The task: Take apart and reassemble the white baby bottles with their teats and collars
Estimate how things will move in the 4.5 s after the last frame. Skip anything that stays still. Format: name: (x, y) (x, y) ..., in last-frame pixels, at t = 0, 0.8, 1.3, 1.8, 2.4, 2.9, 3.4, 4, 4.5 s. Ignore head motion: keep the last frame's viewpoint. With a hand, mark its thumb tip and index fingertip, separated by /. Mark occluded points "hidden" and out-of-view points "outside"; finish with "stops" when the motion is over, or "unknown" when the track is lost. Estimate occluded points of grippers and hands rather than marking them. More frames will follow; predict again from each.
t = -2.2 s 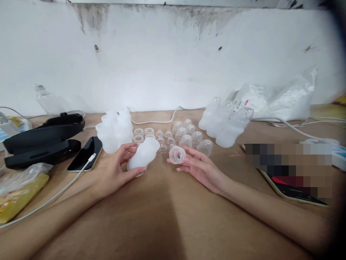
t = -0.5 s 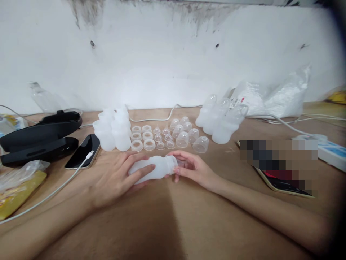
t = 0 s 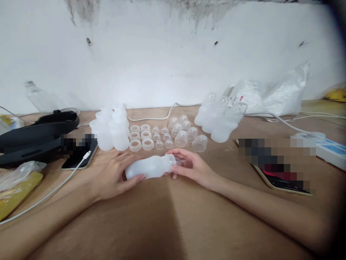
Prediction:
white baby bottle: (147, 168) (151, 163) (150, 164) (150, 164) (150, 164) (150, 166) (141, 157) (136, 153) (138, 158)
clear collar with teat: (171, 162) (174, 159) (173, 160) (173, 160) (173, 160) (173, 162) (161, 146) (155, 141) (159, 147)
clear dome cap: (200, 143) (200, 143) (200, 143) (200, 143) (200, 143) (200, 143) (200, 144) (173, 144) (176, 141)
left hand: (143, 175)/(146, 159) (138, 175)/(144, 158) (138, 176)/(144, 157) (141, 175)/(145, 159) (145, 175)/(147, 154) (141, 175)/(142, 159) (137, 168)/(133, 152) (134, 161)/(135, 147) (135, 165)/(136, 151)
right hand: (170, 169)/(167, 156) (172, 163)/(169, 153) (172, 165)/(170, 153) (171, 168)/(168, 154) (172, 170)/(167, 153) (170, 163)/(163, 154) (199, 144)/(207, 145) (180, 141)/(173, 144) (182, 143)/(175, 136)

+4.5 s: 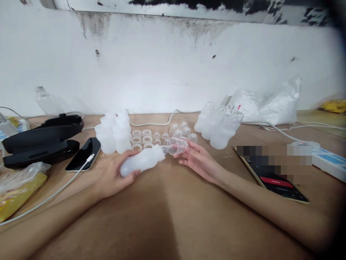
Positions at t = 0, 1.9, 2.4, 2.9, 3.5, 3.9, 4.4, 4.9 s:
white baby bottle: (140, 162) (165, 174) (239, 150) (236, 146) (234, 146) stops
clear collar with teat: (161, 152) (190, 159) (252, 136) (248, 133) stops
clear dome cap: (177, 147) (199, 153) (258, 130) (256, 126) (254, 128) stops
left hand: (137, 168)/(138, 155) (155, 190)/(153, 159) (152, 181)/(152, 165) (153, 180)/(152, 166) (145, 205)/(155, 164) unknown
right hand: (182, 148)/(176, 142) (202, 166)/(187, 147) (243, 131)/(260, 137) (241, 127)/(249, 121) (164, 191)/(152, 167) (165, 190)/(152, 169) (165, 190)/(152, 169) (171, 151)/(169, 138)

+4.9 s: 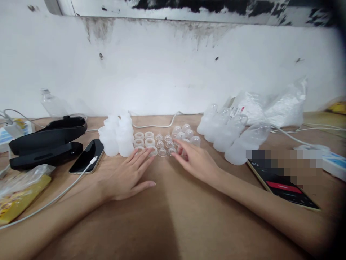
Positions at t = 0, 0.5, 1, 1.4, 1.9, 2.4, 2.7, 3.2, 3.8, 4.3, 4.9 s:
translucent collar ring: (152, 151) (150, 175) (149, 167) (151, 168) (151, 168) (157, 171) (157, 174) (158, 172) (162, 178) (159, 171) (159, 174)
clear silicone teat: (171, 150) (173, 156) (168, 169) (168, 161) (171, 161) (160, 171) (160, 173) (158, 171) (162, 179) (159, 174) (160, 177)
left hand: (154, 185)/(156, 157) (154, 180)/(157, 168) (150, 175)/(153, 161) (151, 176)/(147, 162) (152, 178)/(148, 163) (161, 182)/(158, 163) (160, 186)/(159, 165) (159, 180)/(162, 163) (161, 173)/(160, 177) (160, 174)/(156, 170) (159, 175)/(156, 173)
right hand: (174, 154)/(172, 141) (173, 151)/(174, 155) (169, 173)/(165, 168) (170, 166)/(165, 157) (171, 165)/(167, 156) (169, 177)/(154, 168) (169, 178)/(154, 173) (162, 167)/(159, 159) (163, 171)/(161, 172) (162, 176)/(162, 167) (165, 177)/(164, 173)

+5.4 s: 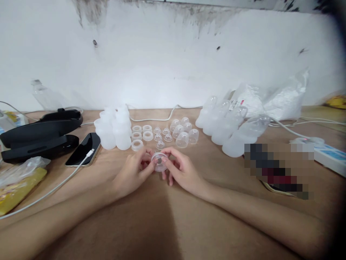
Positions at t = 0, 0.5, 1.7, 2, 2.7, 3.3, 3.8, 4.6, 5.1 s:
translucent collar ring: (159, 161) (158, 163) (156, 166) (156, 162) (156, 164) (157, 161) (163, 157) (173, 151) (169, 162)
clear silicone teat: (159, 162) (159, 164) (157, 167) (156, 165) (156, 167) (162, 158) (169, 155) (176, 151) (176, 161)
white baby bottle: (123, 132) (123, 132) (123, 132) (123, 132) (123, 132) (123, 132) (126, 138) (144, 158) (148, 166)
left hand: (158, 160)/(156, 158) (158, 161)/(155, 163) (153, 164)/(153, 163) (153, 163)/(153, 160) (151, 166)/(152, 163) (144, 154)/(147, 135) (135, 143)/(126, 118) (140, 164)/(144, 149) (146, 172)/(154, 155)
right hand: (161, 158)/(159, 157) (161, 159)/(161, 162) (158, 162)/(158, 165) (158, 162)/(158, 159) (159, 167)/(159, 160) (158, 169)/(155, 148) (164, 163)/(160, 150) (175, 158)/(171, 145) (171, 170)/(168, 153)

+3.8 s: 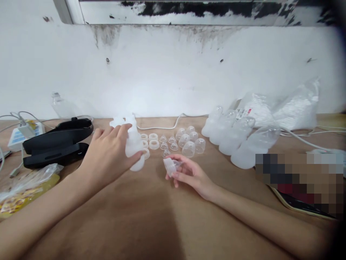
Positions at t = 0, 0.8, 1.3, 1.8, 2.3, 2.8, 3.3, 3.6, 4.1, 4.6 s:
translucent collar ring: (170, 167) (180, 161) (177, 172) (180, 171) (180, 171) (181, 170) (181, 170) (183, 169) (182, 170) (182, 172)
clear silicone teat: (176, 165) (183, 161) (184, 172) (187, 171) stops
white baby bottle: (134, 147) (151, 167) (155, 175) (159, 173) (157, 173) (158, 173) (158, 169) (160, 169) (158, 170) (159, 175)
left hand: (143, 152)/(135, 129) (148, 173)/(151, 158) (154, 182)/(161, 164) (155, 181)/(167, 165) (153, 178)/(157, 164) (150, 166)/(152, 156) (150, 168)/(151, 152) (154, 180)/(158, 161) (154, 170)/(156, 161) (156, 185)/(156, 164)
right hand: (171, 173)/(167, 159) (182, 168)/(178, 155) (179, 181)/(175, 163) (178, 181)/(173, 163) (178, 182)/(174, 163) (179, 182)/(175, 163) (179, 182)/(176, 162) (180, 179)/(176, 162) (179, 182)/(176, 161) (183, 169)/(175, 168)

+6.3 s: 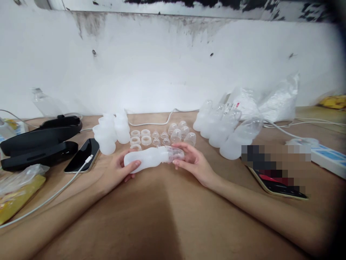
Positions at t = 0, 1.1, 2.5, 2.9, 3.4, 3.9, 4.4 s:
translucent collar ring: (167, 154) (168, 158) (199, 113) stops
clear silicone teat: (174, 153) (175, 155) hidden hidden (205, 105) stops
white baby bottle: (144, 159) (146, 165) (195, 125) stops
clear dome cap: (176, 153) (177, 156) (201, 107) (204, 104) stops
translucent collar ring: (135, 148) (135, 148) (135, 148) (135, 148) (135, 148) (135, 148) (138, 156)
left hand: (142, 160)/(141, 156) (145, 169)/(143, 160) (142, 171)/(146, 152) (145, 175)/(150, 160) (149, 198)/(157, 164) (148, 199)/(157, 165) (141, 165)/(143, 156)
right hand: (174, 161)/(173, 147) (174, 164)/(168, 149) (197, 111)/(197, 103) (189, 109)/(190, 97) (167, 192)/(157, 166) (166, 193)/(157, 168) (158, 150)/(160, 144)

